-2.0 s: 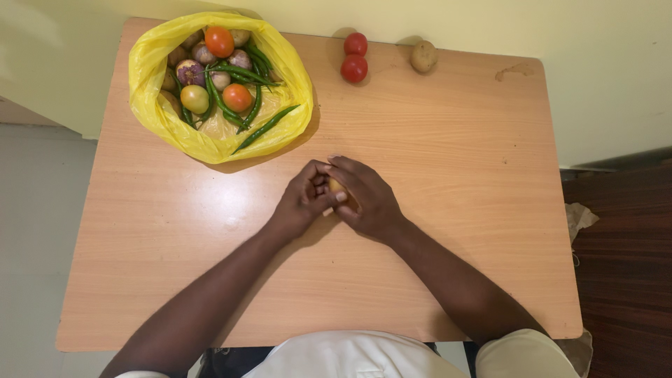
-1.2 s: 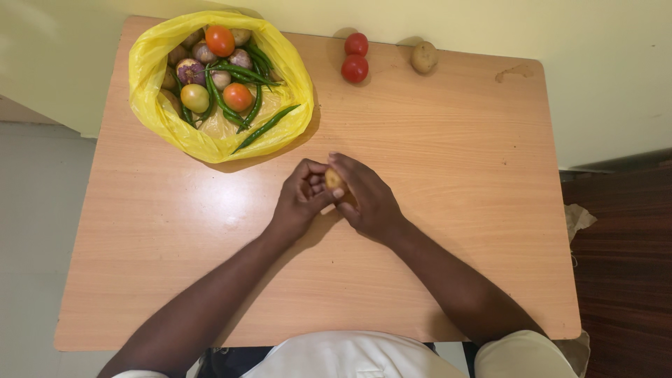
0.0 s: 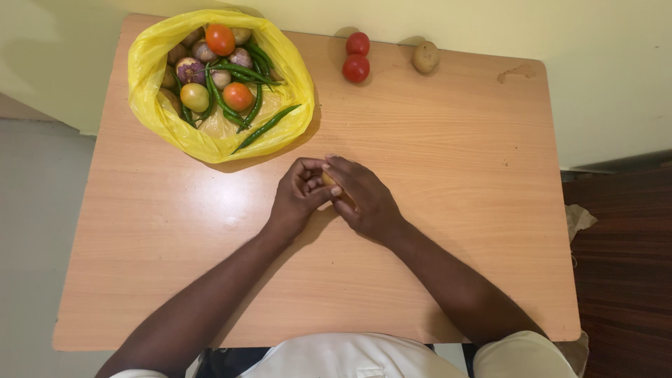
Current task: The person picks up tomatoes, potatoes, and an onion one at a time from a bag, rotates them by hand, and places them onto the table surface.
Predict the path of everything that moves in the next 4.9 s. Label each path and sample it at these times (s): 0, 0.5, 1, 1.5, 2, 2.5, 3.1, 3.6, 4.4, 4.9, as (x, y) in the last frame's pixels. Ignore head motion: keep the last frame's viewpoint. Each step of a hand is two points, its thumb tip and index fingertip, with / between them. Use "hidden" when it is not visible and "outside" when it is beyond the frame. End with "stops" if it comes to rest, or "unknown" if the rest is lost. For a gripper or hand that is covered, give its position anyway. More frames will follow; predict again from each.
small brown potato: (333, 184) (337, 183) (337, 185) (332, 180) (326, 172) (330, 170) (338, 171) (329, 173) (341, 179) (336, 172)
left hand: (337, 189)/(328, 167) (339, 196)/(331, 170) (334, 185)/(335, 171) (328, 177)/(336, 167) (328, 183)/(318, 165) (333, 183)/(324, 158) (338, 186)/(335, 161) (336, 181)/(330, 163) (340, 190)/(339, 167) (335, 182)/(335, 161)
right hand: (336, 201)/(330, 169) (337, 205)/(332, 163) (335, 200)/(332, 162) (333, 197)/(339, 167) (332, 197)/(332, 159) (335, 191)/(337, 157) (343, 190)/(346, 153) (341, 189)/(335, 166) (339, 196)/(336, 159) (339, 195)/(341, 159)

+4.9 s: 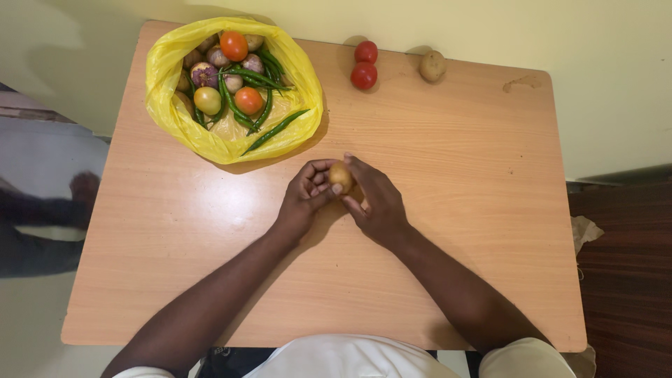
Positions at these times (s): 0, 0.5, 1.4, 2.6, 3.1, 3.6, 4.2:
small brown potato: (340, 176) (343, 172) (437, 85) (434, 92) stops
orange-green tomato: (249, 101) (249, 101) (249, 101) (322, 129) (338, 176) (340, 184) (339, 179)
left hand: (339, 186)/(339, 165) (337, 183)/(330, 166) (344, 185)/(339, 179) (298, 157)/(305, 150) (336, 188)/(328, 163) (341, 193)/(338, 176) (339, 191)/(335, 170)
right hand: (342, 199)/(345, 164) (342, 192)/(348, 151) (427, 95)/(447, 65) (324, 148)/(322, 113) (338, 192)/(334, 158) (334, 194)/(333, 164) (338, 202)/(336, 160)

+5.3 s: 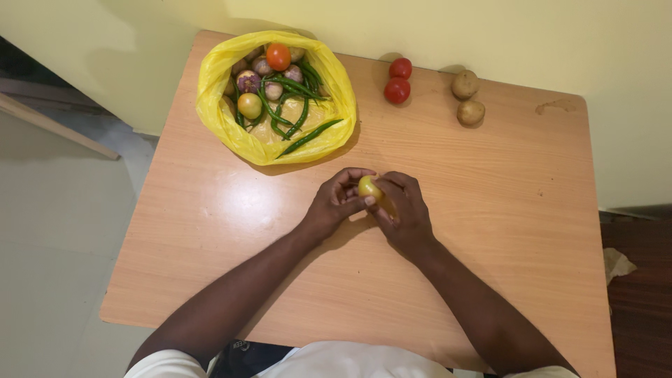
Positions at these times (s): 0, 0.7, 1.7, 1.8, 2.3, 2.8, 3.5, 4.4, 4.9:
left hand: (371, 201)/(372, 176) (370, 211)/(363, 186) (375, 209)/(369, 183) (375, 206)/(371, 184) (369, 200)/(373, 191) (375, 210)/(374, 193) (371, 211)/(364, 189) (368, 197)/(372, 186) (361, 196)/(374, 191)
right hand: (370, 204)/(376, 180) (367, 208)/(367, 176) (370, 217)/(375, 176) (372, 210)/(373, 181) (366, 217)/(374, 184) (367, 218)/(369, 181) (371, 217)/(374, 176) (365, 209)/(374, 190) (369, 210)/(370, 189)

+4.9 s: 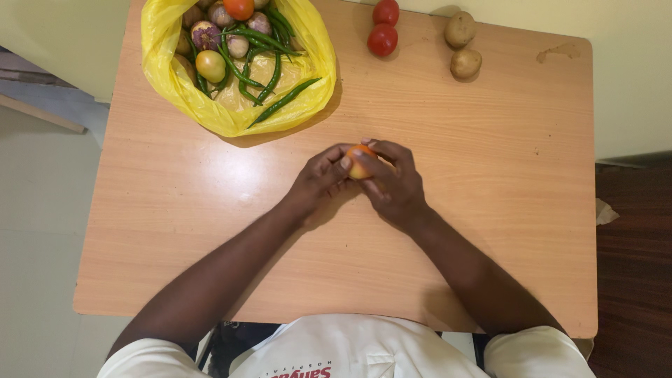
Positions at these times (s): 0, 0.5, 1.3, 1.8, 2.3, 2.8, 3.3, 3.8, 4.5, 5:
left hand: (347, 162)/(361, 155) (358, 171)/(350, 151) (361, 176)/(347, 140) (360, 179)/(353, 139) (351, 166)/(354, 137) (346, 166)/(360, 158) (356, 171)/(351, 153) (361, 185)/(350, 156) (359, 174)/(356, 158) (358, 177)/(350, 155)
right hand: (357, 176)/(357, 154) (354, 179)/(357, 141) (356, 180)/(357, 146) (356, 178)/(359, 142) (358, 172)/(362, 144) (355, 181)/(363, 148) (354, 182)/(359, 141) (354, 186)/(358, 139) (357, 183)/(350, 152) (357, 185)/(357, 144)

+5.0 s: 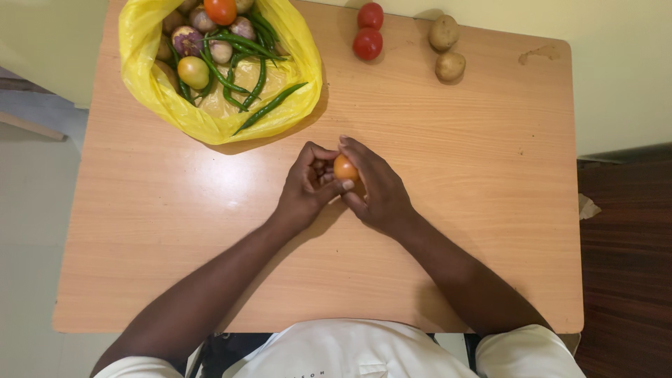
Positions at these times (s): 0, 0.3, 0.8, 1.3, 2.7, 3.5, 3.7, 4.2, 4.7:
left hand: (347, 181)/(338, 159) (348, 180)/(339, 160) (349, 185)/(336, 156) (343, 177)/(332, 143) (346, 178)/(346, 161) (340, 170)/(344, 159) (354, 184)/(338, 157) (350, 183)/(334, 148) (353, 189)/(343, 152)
right hand: (346, 188)/(345, 148) (344, 188)/(344, 150) (345, 187)/(344, 142) (341, 183)/(347, 145) (351, 183)/(340, 157) (345, 189)/(342, 155) (346, 191)/(341, 153) (346, 185)/(349, 146) (349, 184)/(346, 165)

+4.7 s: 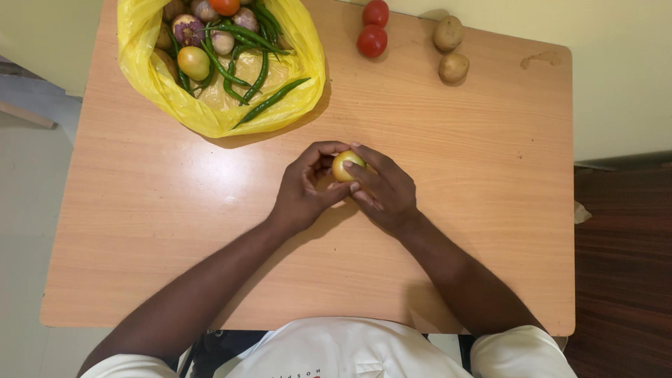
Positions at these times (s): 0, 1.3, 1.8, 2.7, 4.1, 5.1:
left hand: (354, 188)/(346, 149) (346, 177)/(343, 157) (345, 175)/(345, 153) (351, 181)/(350, 164) (330, 163)/(345, 157) (346, 188)/(341, 161)
right hand: (350, 182)/(349, 163) (339, 185)/(343, 148) (341, 182)/(341, 149) (340, 184)/(351, 146) (335, 193)/(351, 133) (337, 187)/(352, 137)

